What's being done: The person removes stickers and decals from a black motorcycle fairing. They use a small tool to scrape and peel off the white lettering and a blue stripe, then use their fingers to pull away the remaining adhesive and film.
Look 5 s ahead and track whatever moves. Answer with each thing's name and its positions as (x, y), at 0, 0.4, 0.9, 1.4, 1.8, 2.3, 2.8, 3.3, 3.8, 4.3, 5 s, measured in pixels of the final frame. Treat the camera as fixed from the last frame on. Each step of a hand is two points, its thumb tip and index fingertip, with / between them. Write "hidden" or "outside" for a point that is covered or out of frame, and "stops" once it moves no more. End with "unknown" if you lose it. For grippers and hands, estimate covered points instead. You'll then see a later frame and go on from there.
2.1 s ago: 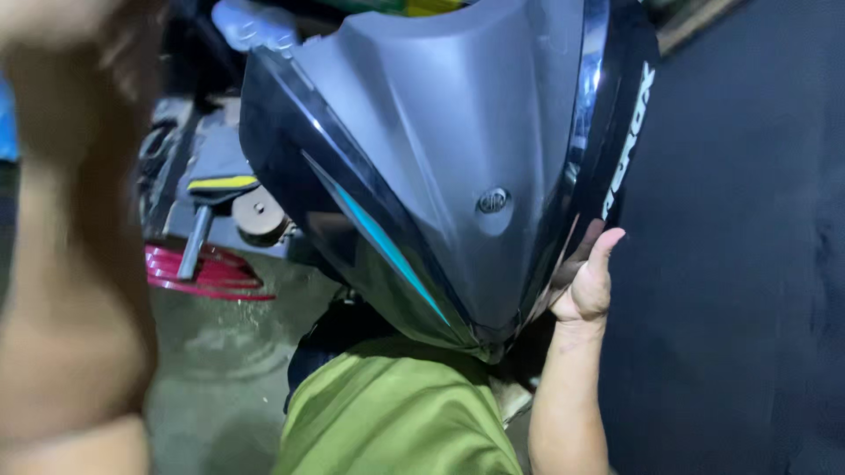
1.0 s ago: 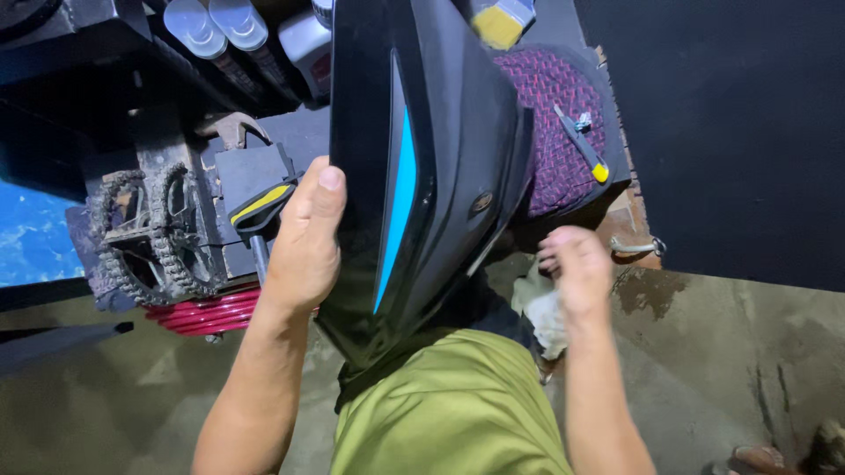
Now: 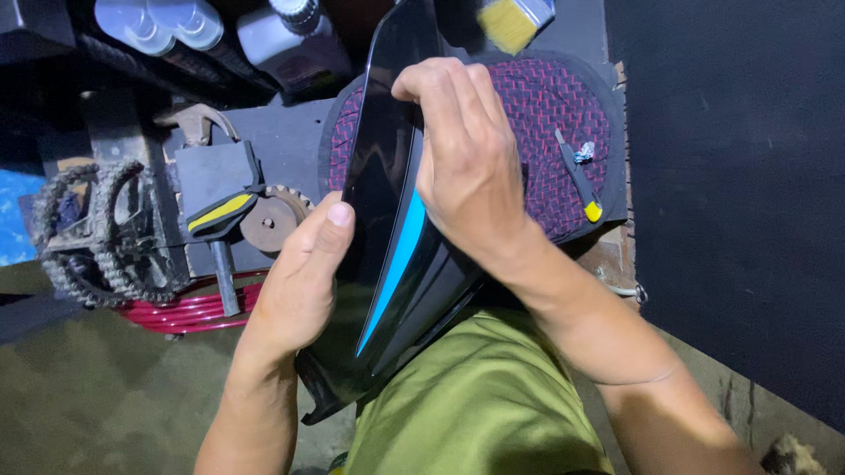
black motorcycle fairing: (396, 224) (395, 222) (397, 220) (400, 218) (401, 220) (404, 221) (408, 216) (415, 219) (418, 220) (426, 216) (434, 218)
blue stripe decal with white backing: (405, 237) (409, 229) (412, 221) (414, 226) (414, 228) (416, 226) (417, 219) (425, 222) (428, 221) (425, 219) (436, 220)
left hand: (342, 207)/(377, 191) (346, 199)/(377, 218) (348, 199)/(373, 225) (352, 194)/(385, 212) (354, 192)/(390, 204) (357, 191)/(376, 220) (359, 189)/(387, 206) (365, 190)/(394, 208) (368, 192)/(393, 213) (365, 194)/(393, 214) (376, 197)/(389, 226)
right hand: (432, 116)/(411, 96) (437, 110)/(420, 96) (455, 92)/(444, 92) (451, 105)/(432, 95) (447, 102)/(431, 94) (467, 94)/(450, 92) (465, 103)/(447, 92) (468, 98)/(452, 99) (492, 102)/(473, 93) (494, 81)/(501, 57) (475, 99)/(489, 94)

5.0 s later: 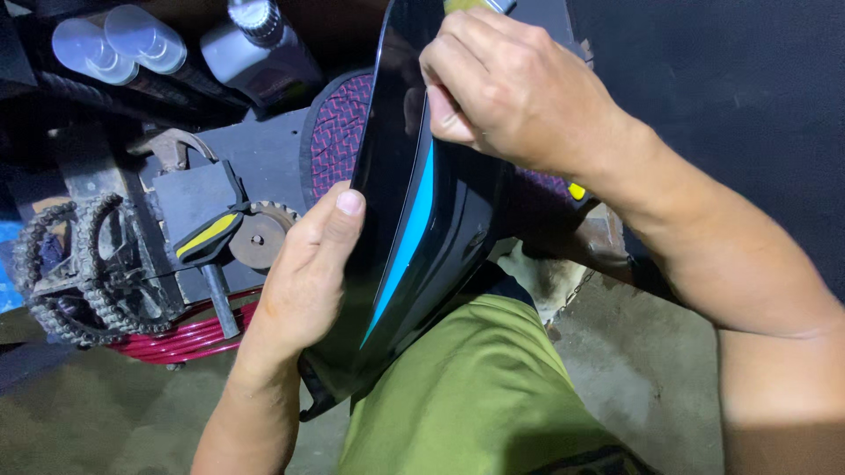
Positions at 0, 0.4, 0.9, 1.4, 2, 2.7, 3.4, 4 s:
black motorcycle fairing: (416, 211) (416, 203) (403, 202) (411, 201) (401, 204) (407, 193) (411, 188) (392, 202)
blue stripe decal with white backing: (419, 214) (417, 207) (402, 205) (405, 205) (403, 208) (391, 190) (392, 176) (405, 131)
left hand: (354, 197)/(373, 224) (348, 193)/(359, 229) (336, 180)/(355, 211) (335, 185)/(371, 196) (336, 178)/(357, 208) (317, 162)/(365, 155) (318, 138)/(365, 123) (329, 56)/(359, 54)
right hand: (443, 87)/(456, 80) (437, 91)/(441, 59) (436, 146)/(442, 136) (460, 70)/(460, 39) (418, 114)/(422, 105) (585, 72)/(590, 96) (611, 76)/(619, 76) (612, 74)/(611, 99)

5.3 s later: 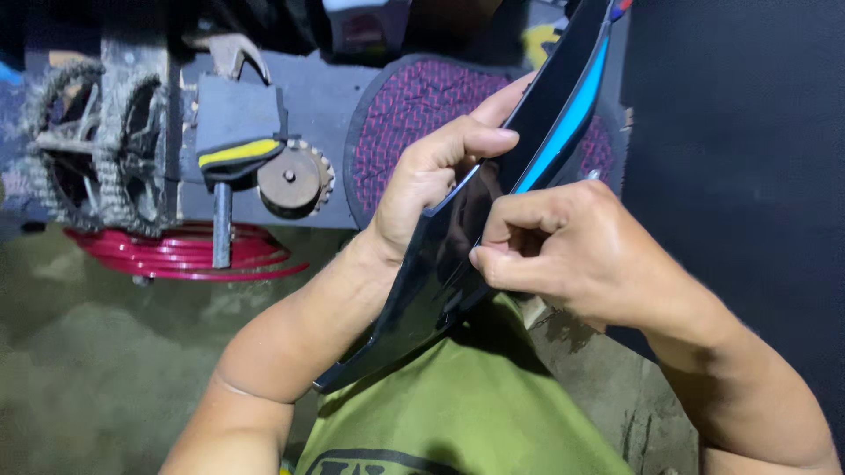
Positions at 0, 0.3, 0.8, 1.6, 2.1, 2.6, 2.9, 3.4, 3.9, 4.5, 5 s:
black motorcycle fairing: (495, 205) (481, 223) (485, 244) (526, 197) (514, 198) (516, 204) (518, 203) (516, 198) (526, 217) (535, 251) (531, 243)
blue stripe decal with white backing: (570, 119) (560, 140) (565, 139) (620, 89) (607, 98) (609, 101) (604, 99) (610, 95) (606, 130) (628, 151) (618, 148)
left hand: (496, 138)/(553, 80) (483, 155)/(551, 95) (469, 172)/(541, 108) (534, 102)/(609, 47) (533, 105)/(600, 47) (532, 113)/(598, 51) (533, 110)/(602, 51) (527, 99)/(598, 47) (539, 125)/(605, 62) (570, 159)/(627, 82) (554, 149)/(615, 77)
right hand: (481, 258)/(501, 271) (473, 281)/(491, 279) (478, 293)/(498, 287) (520, 243)/(542, 249) (513, 243)/(536, 251) (514, 251)/(541, 259) (516, 249)/(542, 254) (514, 239)/(539, 247) (536, 268)/(542, 246) (536, 287)/(560, 283) (531, 303)/(543, 280)

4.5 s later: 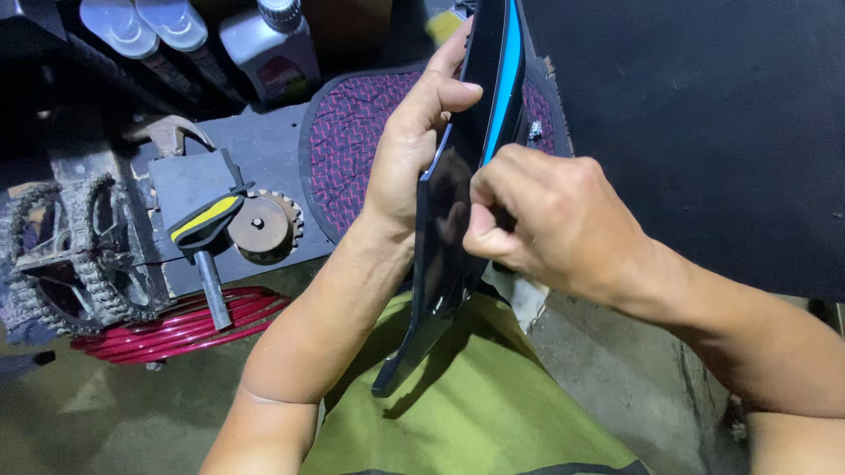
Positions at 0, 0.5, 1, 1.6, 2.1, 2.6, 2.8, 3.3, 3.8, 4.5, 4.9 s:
black motorcycle fairing: (469, 185) (460, 176) (464, 174) (452, 151) (427, 147) (429, 151) (431, 151) (443, 146) (486, 143) (466, 150) (463, 149)
blue stripe decal with white backing: (507, 73) (496, 71) (495, 61) (477, 43) (456, 47) (454, 59) (456, 60) (482, 44) (507, 52) (484, 78) (475, 84)
left hand: (461, 93)/(488, 20) (443, 87)/(474, 17) (431, 82)/(461, 18) (415, 127)/(430, 60) (401, 190)/(380, 83) (392, 198)/(375, 92) (391, 201)/(375, 95) (406, 202)/(392, 98) (458, 142)/(440, 129) (436, 116)/(406, 148) (427, 122)/(403, 157)
right hand: (476, 212)/(492, 199) (470, 221)/(472, 197) (480, 180)/(488, 170) (444, 197)/(453, 180) (459, 134)/(458, 132) (482, 92)/(482, 104) (496, 79)/(493, 94) (554, 38)/(522, 28) (476, 158)/(497, 134) (491, 147)/(495, 158) (499, 155)/(503, 170)

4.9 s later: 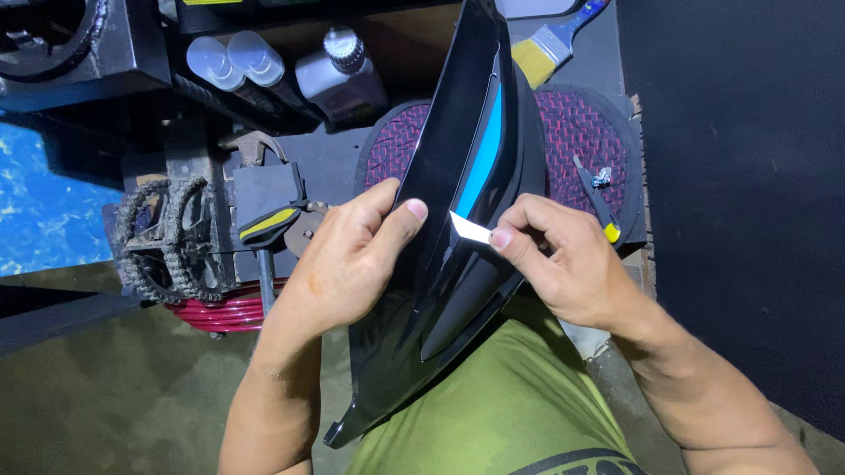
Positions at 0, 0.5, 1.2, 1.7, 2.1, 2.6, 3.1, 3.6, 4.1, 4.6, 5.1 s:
black motorcycle fairing: (456, 231) (458, 231) (453, 228) (453, 230) (424, 238) (419, 230) (421, 237) (409, 226) (436, 215) (430, 220) (413, 211)
blue stripe decal with white backing: (485, 158) (484, 176) (481, 178) (488, 166) (426, 166) (424, 148) (420, 144) (419, 175) (462, 152) (451, 162) (429, 166)
left hand: (418, 206)/(398, 230) (420, 211)/(405, 232) (408, 216)/(404, 238) (406, 221)/(399, 242) (365, 246)/(374, 224) (364, 229)/(385, 228) (356, 227)/(381, 213) (344, 268)/(366, 242) (382, 231)/(394, 237) (379, 234)/(399, 204) (316, 210)/(351, 215)
right hand: (497, 235)/(506, 245) (548, 209)/(559, 208) (608, 140)/(619, 132) (649, 100)/(656, 95) (595, 106)/(584, 99) (519, 79)/(518, 66) (621, 120)/(610, 119) (650, 133)/(628, 170) (630, 155)/(636, 145) (520, 152)/(529, 110) (512, 176)/(498, 142)

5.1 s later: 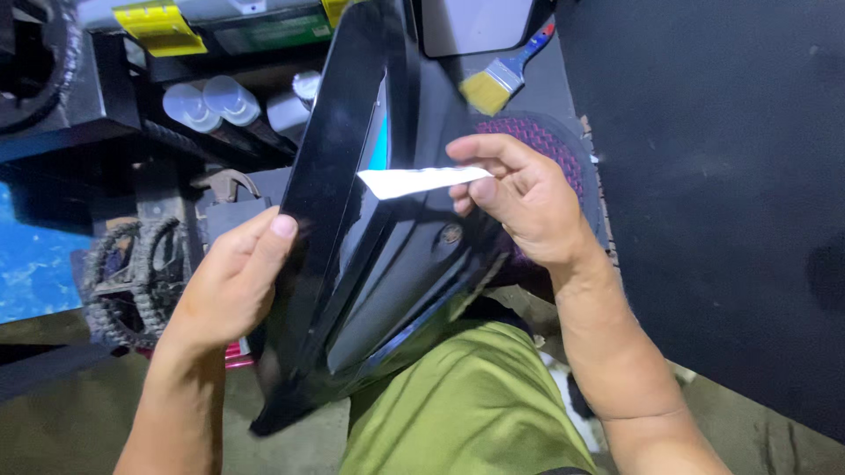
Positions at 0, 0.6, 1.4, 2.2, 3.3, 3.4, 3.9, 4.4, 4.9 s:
black motorcycle fairing: (383, 224) (442, 240) (431, 250) (433, 250) (433, 236) (434, 233) (440, 236) (434, 233) (444, 238)
blue stripe decal with white backing: (396, 182) (428, 215) (404, 206) (410, 188) (440, 135) (447, 129) (512, 50) (467, 142) (440, 192)
left hand: (289, 225)/(324, 230) (372, 250)/(382, 267) (375, 245)/(392, 262) (371, 241)/(382, 266) (377, 240)/(394, 260) (378, 240)/(391, 262) (366, 245)/(384, 262) (363, 235)/(365, 240) (369, 239)/(353, 227)
right hand: (472, 188)/(458, 159) (458, 190)/(462, 172) (415, 195)/(416, 202) (407, 155)/(419, 164) (444, 80)/(442, 101) (456, 67)/(451, 87) outside/(530, 6) (499, 69)/(490, 92) (472, 146)/(461, 163)

